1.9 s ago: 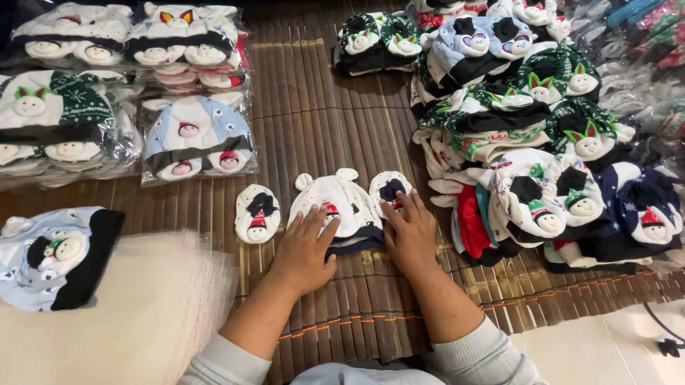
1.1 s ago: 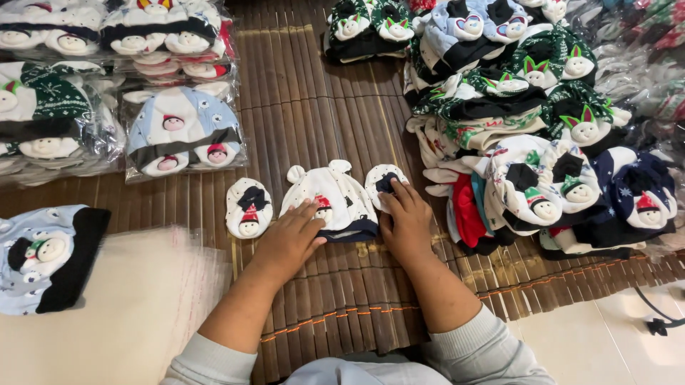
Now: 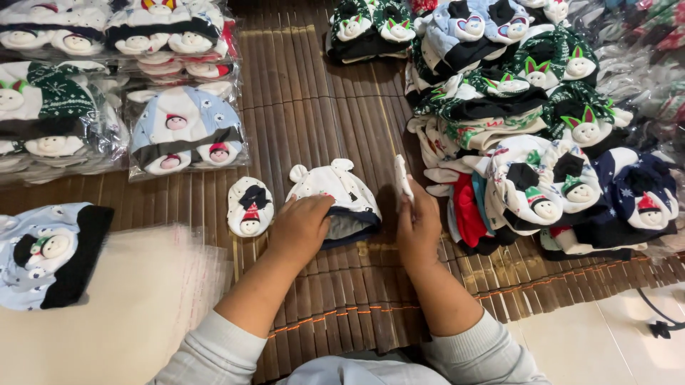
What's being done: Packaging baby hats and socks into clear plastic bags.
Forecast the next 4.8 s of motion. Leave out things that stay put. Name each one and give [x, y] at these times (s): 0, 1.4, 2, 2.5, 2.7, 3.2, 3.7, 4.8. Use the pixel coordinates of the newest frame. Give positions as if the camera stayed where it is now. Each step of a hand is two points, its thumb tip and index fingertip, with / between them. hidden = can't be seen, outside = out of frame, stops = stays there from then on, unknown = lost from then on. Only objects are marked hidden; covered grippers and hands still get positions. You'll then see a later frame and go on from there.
white baby hat with ears and navy brim: [337, 203] [330, 200] [343, 198] [318, 200] [326, 195] [333, 192] [331, 194] [326, 197]
white baby sock with snowman face: [402, 179] [355, 230] [345, 240] stops
white baby sock with snowman face: [249, 206] [249, 206] [249, 203] [338, 178] [356, 187] [315, 234] hidden [316, 248]
left hand: [328, 217]/[332, 198] [317, 234]/[330, 210] [342, 244]/[343, 215] [322, 234]/[325, 214] [316, 220]/[319, 202] [309, 215]/[311, 191] [301, 232]/[305, 208] [303, 222]/[303, 226]
right hand: [399, 198]/[401, 180] [372, 233]/[361, 218] [248, 244]/[237, 206] [349, 183]/[346, 170] [357, 217]/[354, 192] [318, 244]/[309, 231] [309, 252]/[308, 235] [361, 216]/[360, 211]

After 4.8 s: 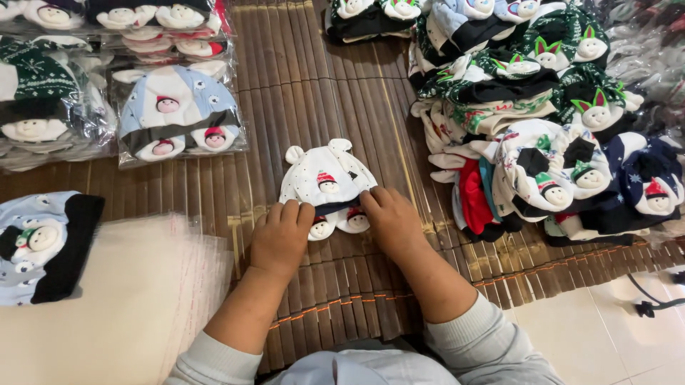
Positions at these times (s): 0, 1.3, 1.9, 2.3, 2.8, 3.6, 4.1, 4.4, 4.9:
white baby hat with ears and navy brim: [327, 182] [322, 191] [322, 191] [322, 191] [322, 191] [322, 191] [322, 191] [323, 190] [364, 193]
white baby sock with snowman face: [355, 220] [355, 220] [355, 220] [355, 220] [355, 220] [355, 220] [355, 220] [344, 234] [396, 223]
white baby sock with snowman face: [320, 228] [320, 228] [320, 228] [320, 228] [320, 228] [320, 228] [320, 228] [311, 235] [370, 238]
clear plastic bag: hidden hidden hidden hidden [162, 314] [222, 271] [267, 265] [257, 255] [259, 243]
left hand: [304, 208]/[304, 212] [331, 193]/[318, 161] [211, 258]/[184, 227] [156, 319]/[147, 308] [141, 319]/[143, 285] [179, 272]/[150, 240] [258, 248]/[217, 240] [264, 246]/[226, 224] [276, 248]/[253, 214]
right hand: [364, 202]/[363, 197] [333, 194]/[328, 164] [330, 193]/[328, 165] [327, 190]/[332, 156] [166, 301]/[151, 245] [278, 227]/[264, 223] [358, 192]/[393, 184] [343, 208]/[374, 201] [388, 199]/[403, 171]

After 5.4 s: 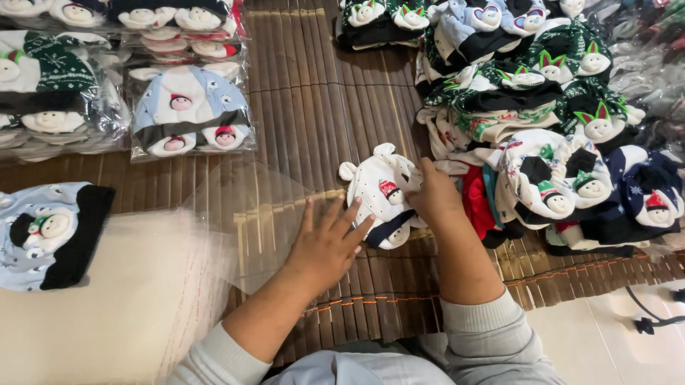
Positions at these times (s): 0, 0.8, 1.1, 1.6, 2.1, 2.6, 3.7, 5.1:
white baby hat with ears and navy brim: [385, 192] [372, 192] [369, 193] [375, 184] [378, 182] [437, 167] [385, 221] [357, 194]
clear plastic bag: [262, 225] [259, 225] [257, 226] [288, 221] [303, 197] [307, 175] [310, 176] [332, 176]
left hand: [356, 248]/[370, 216] [353, 245]/[360, 222] [345, 266]/[333, 238] [333, 280]/[329, 262] [341, 282]/[333, 249] [318, 231]/[322, 220] [325, 230]/[326, 203] [365, 228]/[370, 204]
right hand: [409, 195]/[420, 168] [368, 240]/[367, 209] [363, 239]/[364, 209] [380, 226]/[366, 206] [382, 225]/[375, 202] [437, 213]/[444, 185] [404, 262]/[399, 230] [373, 241]/[405, 207]

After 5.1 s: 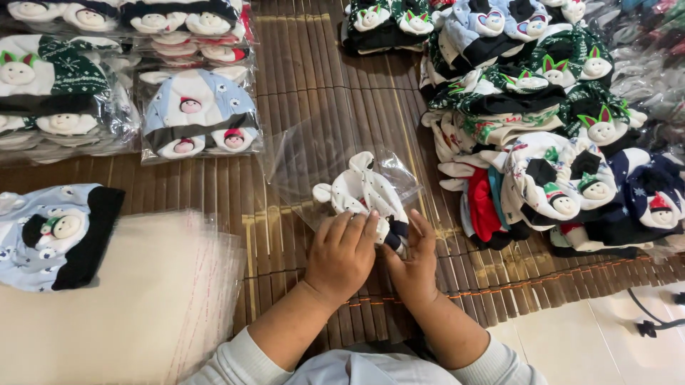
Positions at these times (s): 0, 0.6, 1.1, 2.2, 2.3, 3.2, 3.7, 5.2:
white baby hat with ears and navy brim: [364, 198] [357, 193] [363, 179] [364, 179] [364, 179] [354, 171] [356, 173] [345, 185]
white baby sock with snowman face: hidden hidden hidden hidden hidden [386, 195] [386, 197] [373, 228]
white baby sock with snowman face: hidden hidden hidden hidden hidden [355, 212] [356, 213] [346, 232]
clear plastic bag: [340, 180] [345, 176] [356, 179] [364, 185] [364, 185] [361, 187] [363, 188] [348, 208]
left hand: [373, 231]/[377, 208] [384, 239]/[398, 214] [397, 244]/[410, 220] [398, 255]/[408, 225] [397, 255]/[409, 227] [327, 231]/[310, 203] [328, 229]/[303, 205] [346, 195]/[336, 159]
right hand: [379, 245]/[411, 211] [377, 239]/[395, 220] [373, 219]/[392, 192] [368, 236]/[373, 207] [366, 236]/[362, 207] [427, 275]/[420, 278] [417, 205]/[419, 204] [349, 185]/[345, 157]

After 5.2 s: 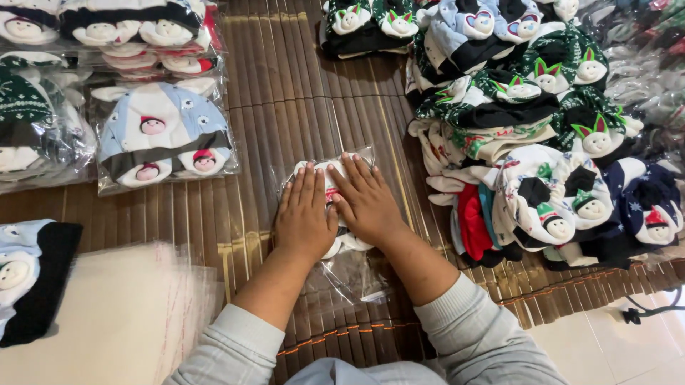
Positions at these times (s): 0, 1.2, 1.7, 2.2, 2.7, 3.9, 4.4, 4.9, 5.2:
white baby hat with ears and navy brim: [330, 198] [342, 201] [340, 202] [341, 204] [339, 204] [345, 202] [341, 201] [338, 197] [334, 196]
white baby sock with snowman face: [361, 244] [369, 242] [366, 244] [367, 247] [366, 247] [375, 230] [368, 240] [361, 237] [357, 239]
white baby sock with snowman face: [332, 248] [325, 246] [323, 248] [323, 250] [320, 250] [323, 230] [322, 245] [318, 239] [312, 237]
clear plastic bag: [334, 222] [345, 229] [345, 231] [345, 234] [342, 234] [346, 208] [341, 206] [337, 201] [334, 201]
left hand: [332, 208]/[320, 170] [296, 257]/[279, 240] [294, 260]/[287, 254] [293, 256]/[290, 254] [295, 264]/[294, 260] [290, 246]/[291, 240] [297, 258]/[293, 256] [293, 258]/[292, 250] [288, 251]/[286, 242]
right hand: [335, 199]/[330, 167] [406, 241]/[405, 238] [403, 246]/[403, 242] [402, 250]/[402, 248] [402, 252]/[402, 247] [419, 240]/[419, 234] [404, 253]/[402, 245] [399, 241]/[401, 238] [394, 242]/[397, 239]

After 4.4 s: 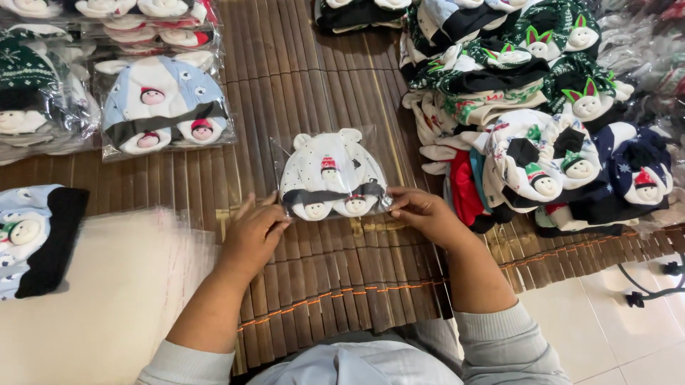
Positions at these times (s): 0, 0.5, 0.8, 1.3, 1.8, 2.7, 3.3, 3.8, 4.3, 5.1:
white baby hat with ears and navy brim: [331, 171] [329, 169] [325, 168] [322, 170] [320, 177] [317, 186] stops
white baby sock with snowman face: [356, 204] [351, 204] [347, 206] [341, 208] [340, 216] [336, 226] stops
white baby sock with snowman face: [312, 210] [309, 206] [304, 204] [298, 205] [297, 214] hidden hidden [303, 226] stops
clear plastic bag: [331, 175] [328, 172] [325, 172] [322, 175] [320, 181] [319, 191] stops
left hand: [289, 223]/[285, 221] [285, 224]/[284, 217] [280, 216]/[278, 209] [265, 210]/[261, 209] [257, 217]/[255, 219] [317, 179]/[311, 146] [318, 177]/[311, 149] [316, 178]/[310, 149] [277, 162]/[277, 137] [315, 186]/[288, 154]
right hand: [392, 218]/[391, 211] [389, 210]/[391, 207] [384, 211]/[387, 209] [377, 215]/[381, 214] [377, 220]/[382, 218] [322, 173]/[322, 147] [323, 172]/[322, 148] [325, 172]/[324, 149] [328, 167]/[325, 145] [318, 193]/[313, 163]

